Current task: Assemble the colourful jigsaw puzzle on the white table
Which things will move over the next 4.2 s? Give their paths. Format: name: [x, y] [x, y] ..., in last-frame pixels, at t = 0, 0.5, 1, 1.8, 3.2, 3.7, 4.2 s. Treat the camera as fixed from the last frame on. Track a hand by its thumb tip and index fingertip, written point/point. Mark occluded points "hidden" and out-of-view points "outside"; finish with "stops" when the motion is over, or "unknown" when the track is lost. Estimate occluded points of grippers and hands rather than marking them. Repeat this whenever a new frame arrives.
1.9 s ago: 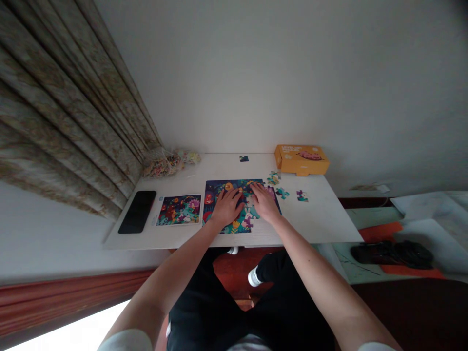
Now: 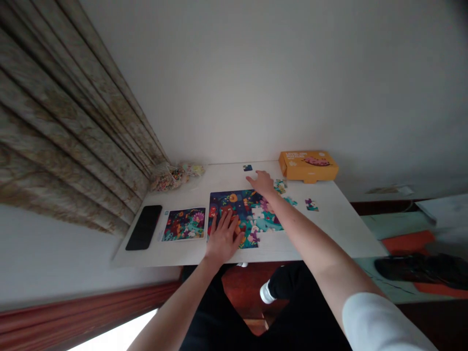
dark blue corner puzzle piece: [248, 168] [246, 169] [281, 192] [293, 235] [273, 190] stops
right hand: [248, 177]/[255, 173] [244, 174]/[249, 170] [274, 193]/[276, 185] [295, 233]/[293, 225] [271, 188]/[268, 187] [270, 189]/[267, 188] [270, 193]/[266, 191]

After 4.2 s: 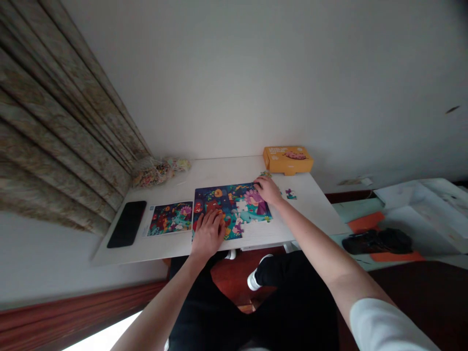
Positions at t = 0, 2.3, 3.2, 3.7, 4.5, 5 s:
purple and white puzzle piece: [290, 194] [293, 200] [262, 221] [258, 223] stops
left hand: [222, 223]/[225, 214] [231, 215]/[233, 209] stops
right hand: [255, 185]/[251, 184] [289, 202]/[293, 195] [261, 221]/[262, 217] [259, 222]/[254, 218] [258, 225]/[254, 219] [259, 230]/[255, 219]

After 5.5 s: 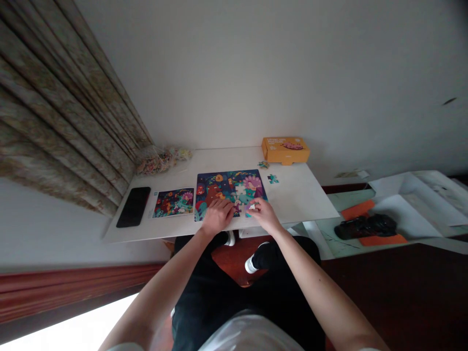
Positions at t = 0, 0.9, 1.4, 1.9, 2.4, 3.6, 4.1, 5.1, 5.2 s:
purple and white puzzle piece: [251, 208] [240, 208] [240, 209] [246, 210] [246, 210] [246, 210] [246, 210] hidden hidden
teal puzzle piece: [273, 178] [273, 178] [273, 178] [273, 178] [273, 179] [264, 202] [266, 201] [259, 205] [257, 205]
left hand: [233, 208]/[235, 207] [234, 210]/[237, 207] [234, 210]/[237, 207] [240, 215]/[245, 209] [243, 215]/[246, 209] [243, 215]/[247, 209] [243, 215]/[246, 209] [251, 212]/[251, 201] [254, 209]/[254, 202]
right hand: [246, 210]/[249, 205] [242, 215]/[239, 208] [239, 223]/[235, 211] [253, 214]/[248, 211] [272, 184]/[275, 180] [265, 203]/[266, 199] [266, 202]/[268, 198] [262, 204]/[263, 197] [260, 206]/[261, 198]

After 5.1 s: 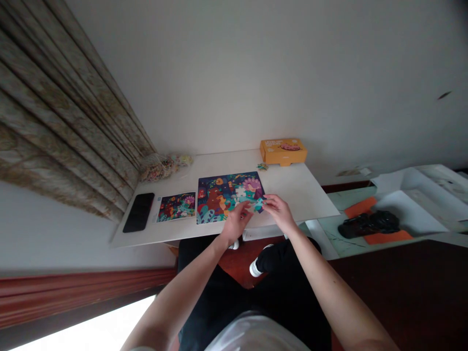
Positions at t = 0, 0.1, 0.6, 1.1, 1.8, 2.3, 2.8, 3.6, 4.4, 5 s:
teal puzzle piece: [258, 206] [257, 206] [250, 207] [250, 207] [249, 210] [248, 208] [248, 207] [246, 212] stops
left hand: [251, 213]/[251, 203] [254, 211]/[253, 204] [250, 207]/[248, 209] [249, 207]/[247, 210] [247, 211]/[250, 211] [242, 204]/[245, 204] [246, 205]/[249, 207] [240, 208]/[241, 201] [242, 207]/[241, 200] [247, 203]/[245, 191]
right hand: [261, 205]/[263, 198] [259, 207]/[260, 200] [255, 214]/[252, 202] [255, 214]/[252, 201] [250, 213]/[249, 212] [250, 212]/[248, 203] [247, 209]/[249, 208] [241, 192]/[239, 188] [256, 195]/[254, 190] [265, 174]/[268, 173]

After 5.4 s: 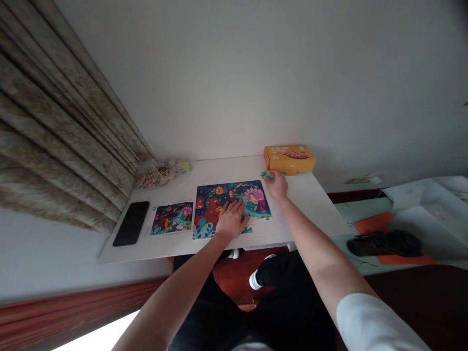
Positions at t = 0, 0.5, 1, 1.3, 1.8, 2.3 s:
green and yellow puzzle piece: [267, 176] [278, 206] [273, 221] [272, 222] [268, 222] [266, 221]
left hand: [246, 215]/[246, 205] [244, 214]/[246, 208] [252, 228]/[254, 218] stops
right hand: [266, 178]/[269, 173] [276, 209]/[275, 199] [274, 221]/[273, 218] [274, 225]/[271, 217] [266, 230]/[262, 225] [266, 225]/[263, 220]

